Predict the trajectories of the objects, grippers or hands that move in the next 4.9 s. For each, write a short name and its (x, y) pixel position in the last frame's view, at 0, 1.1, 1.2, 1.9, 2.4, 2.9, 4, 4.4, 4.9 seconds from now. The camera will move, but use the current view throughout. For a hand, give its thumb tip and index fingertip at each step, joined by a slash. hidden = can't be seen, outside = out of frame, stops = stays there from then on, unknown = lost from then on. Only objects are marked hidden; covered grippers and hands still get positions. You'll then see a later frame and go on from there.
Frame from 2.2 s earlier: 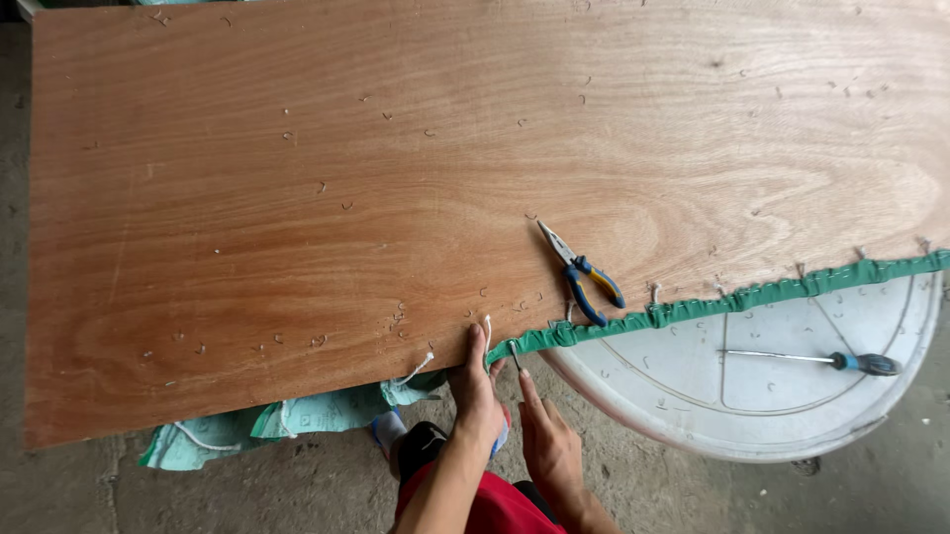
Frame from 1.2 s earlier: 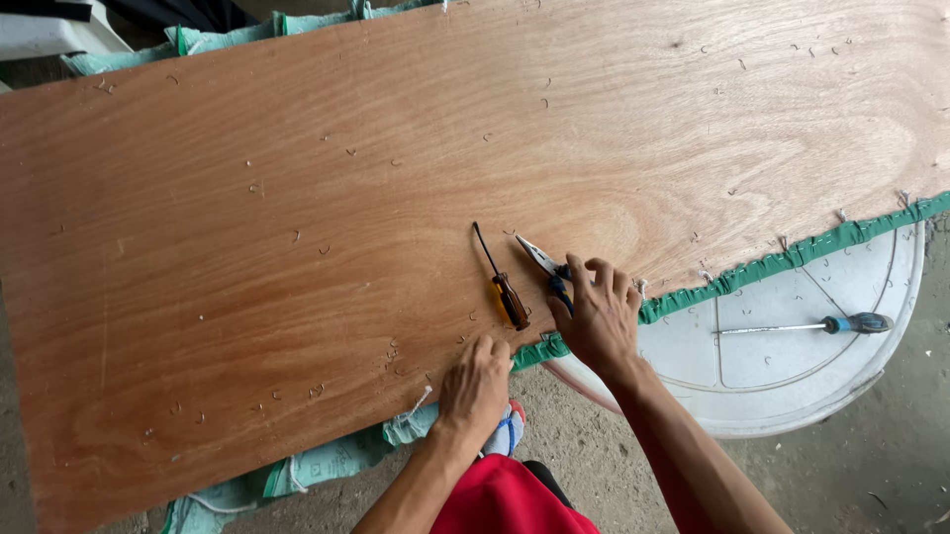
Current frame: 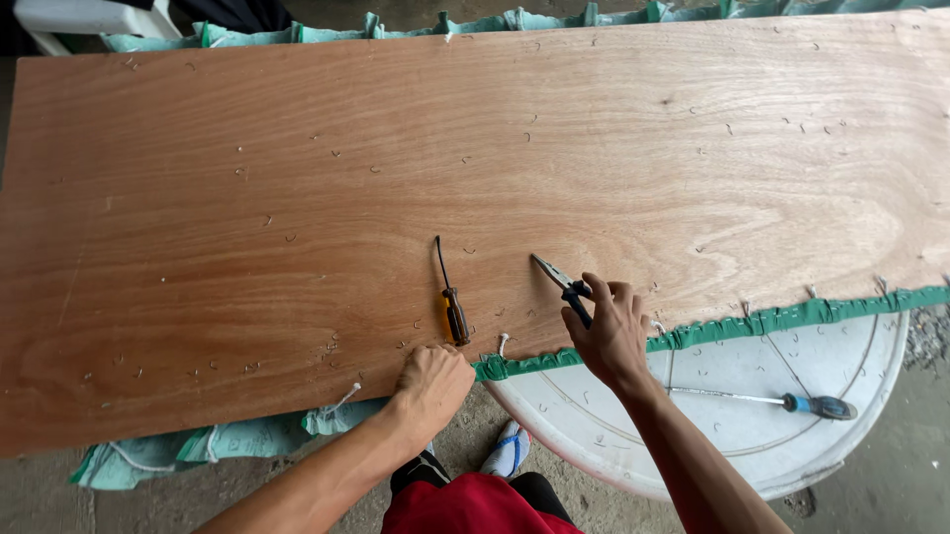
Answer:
blue and yellow needle-nose pliers: (573, 292) (518, 287) stops
bent screwdriver with brown and orange handle: (448, 292) (534, 407) (523, 411) (510, 404) (501, 401) (519, 404) (501, 417) (506, 417) (500, 412)
left hand: (436, 369)/(437, 367) (444, 369)/(455, 358) (442, 364)/(452, 351) (434, 363)/(440, 350) stops
right hand: (566, 311)/(587, 276) (503, 420)/(515, 372) (501, 430)/(508, 385) (492, 416)/(497, 390) (476, 420)/(482, 378) (497, 417)/(500, 388) (475, 425)/(481, 383) (487, 417)/(498, 399) (480, 431)/(488, 395)

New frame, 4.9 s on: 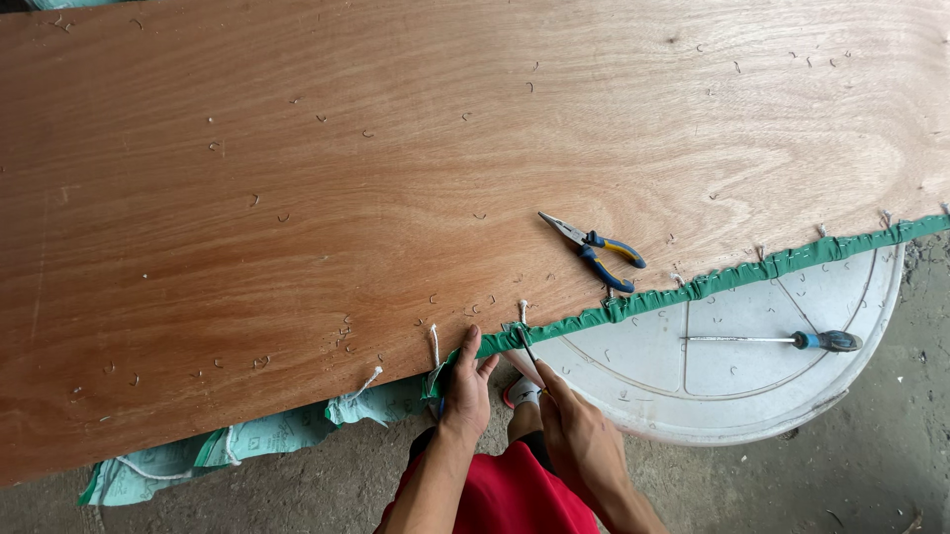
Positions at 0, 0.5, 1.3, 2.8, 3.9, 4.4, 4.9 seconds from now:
bent screwdriver with brown and orange handle: (540, 377) (537, 373) (530, 384) (525, 374) (504, 384) (526, 382) (524, 377)
left hand: (471, 333)/(479, 322) (468, 332)/(477, 319) (475, 331)/(482, 320) (462, 337)/(465, 330) (449, 332)/(464, 323) (471, 342)/(476, 325) (473, 348)/(475, 331)
right hand: (543, 400)/(543, 362) (539, 390)/(538, 357) (523, 404)/(532, 366) (518, 400)/(523, 358) (511, 421)/(501, 366) (523, 411)/(525, 373) (529, 398)/(527, 373)

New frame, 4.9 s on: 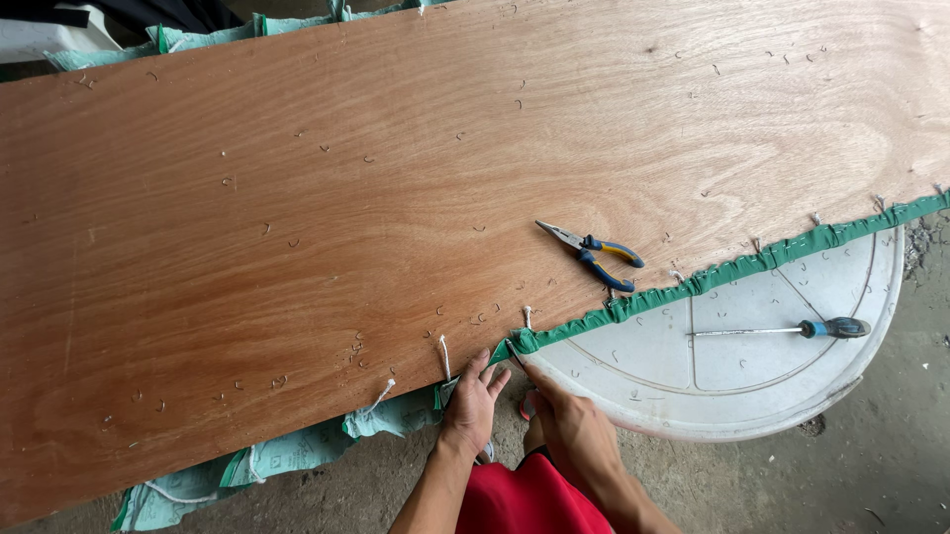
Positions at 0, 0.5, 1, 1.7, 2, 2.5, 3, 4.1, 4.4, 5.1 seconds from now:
blue and yellow needle-nose pliers: (588, 251) (588, 251) (588, 251) (594, 346) (559, 404) (557, 404) (535, 404) (521, 423) (520, 411) (511, 432)
bent screwdriver with brown and orange handle: (533, 381) (540, 411) (541, 253) (534, 249) (522, 234) (495, 228) (480, 235) stops
left hand: (482, 356)/(484, 340) (482, 374)/(502, 399) (501, 368)/(486, 347) (525, 303)/(525, 261) (543, 263)/(528, 237) (500, 270)/(485, 240) (468, 343)/(461, 329) (475, 386)/(466, 373) (473, 386)/(465, 375) (475, 386)/(465, 383)
right hand: (538, 402)/(536, 378) (538, 420)/(537, 420) (558, 279)/(584, 239) (602, 356)/(580, 362) (549, 427)/(549, 425) (555, 431)/(538, 418) (528, 423)/(530, 397) (513, 438)/(507, 428) (516, 420)/(496, 407) (504, 452)/(493, 418)

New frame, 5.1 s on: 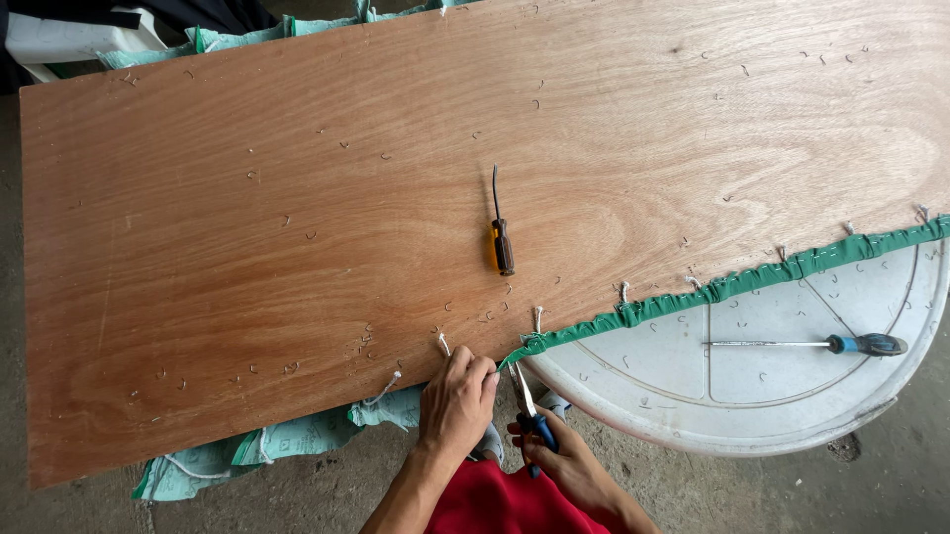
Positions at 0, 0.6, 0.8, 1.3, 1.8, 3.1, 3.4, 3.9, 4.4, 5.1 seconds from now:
blue and yellow needle-nose pliers: (533, 421) (550, 468) (558, 434) (563, 423) (614, 372) (595, 240) stops
bent screwdriver with brown and orange handle: (499, 223) (499, 223) (499, 223) (499, 223) (499, 223) (573, 295) (569, 389) (566, 382) stops
left hand: (497, 375)/(487, 372) (497, 366)/(488, 366) (510, 375)/(496, 360) (521, 364)/(509, 364) (535, 360)/(530, 345) (551, 393)/(528, 385) (533, 362)/(547, 383) (504, 339)/(508, 340) (492, 336)/(490, 333) (494, 331)/(497, 326)
right hand: (526, 442)/(516, 408) (549, 486)/(541, 447) (553, 461)/(544, 423) (563, 450)/(561, 413) (612, 421)/(615, 357) (573, 315)/(581, 299) (570, 421)/(569, 380) (569, 407)/(561, 373) (573, 399)/(562, 369) (561, 405)/(555, 366)

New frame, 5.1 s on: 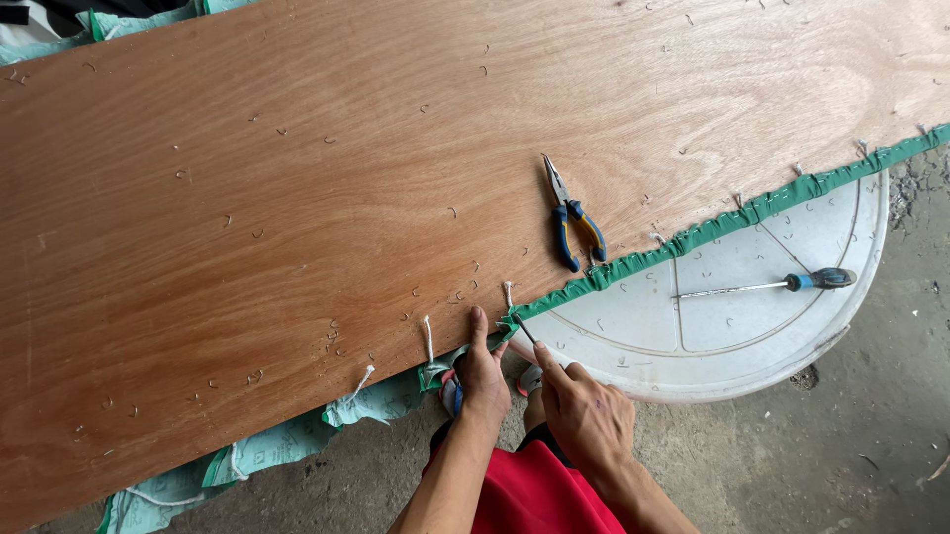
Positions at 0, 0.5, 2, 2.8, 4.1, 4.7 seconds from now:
bent screwdriver with brown and orange handle: (545, 356) (535, 364) (573, 338) (574, 340) (551, 342) (528, 335)
left hand: (473, 314)/(475, 308) (472, 320)/(482, 317) (523, 310)/(529, 283) (517, 306)/(529, 281) (520, 301)/(530, 275) (513, 291)/(526, 268)
right hand: (546, 381)/(537, 344) (524, 375)/(526, 373) (557, 367)/(561, 338) (558, 369)/(558, 332) (538, 384)/(543, 339) (504, 366)/(519, 328)

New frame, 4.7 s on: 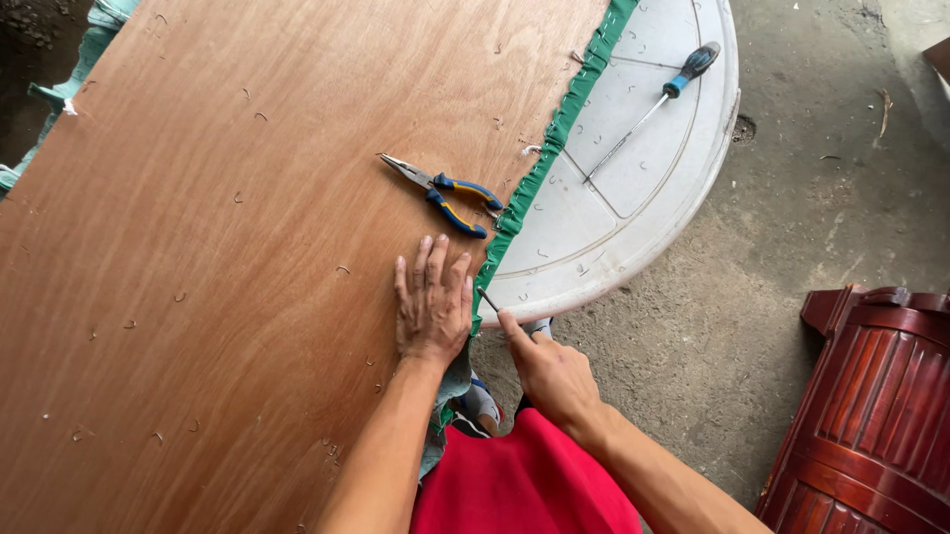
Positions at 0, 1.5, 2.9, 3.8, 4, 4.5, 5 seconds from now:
bent screwdriver with brown and orange handle: (511, 325) (514, 328) (523, 282) (510, 291) (515, 300) stops
right hand: (510, 354)/(499, 312) (517, 351)/(505, 314) (536, 311)/(516, 270) (509, 316)/(498, 278) (518, 326)/(509, 291) stops

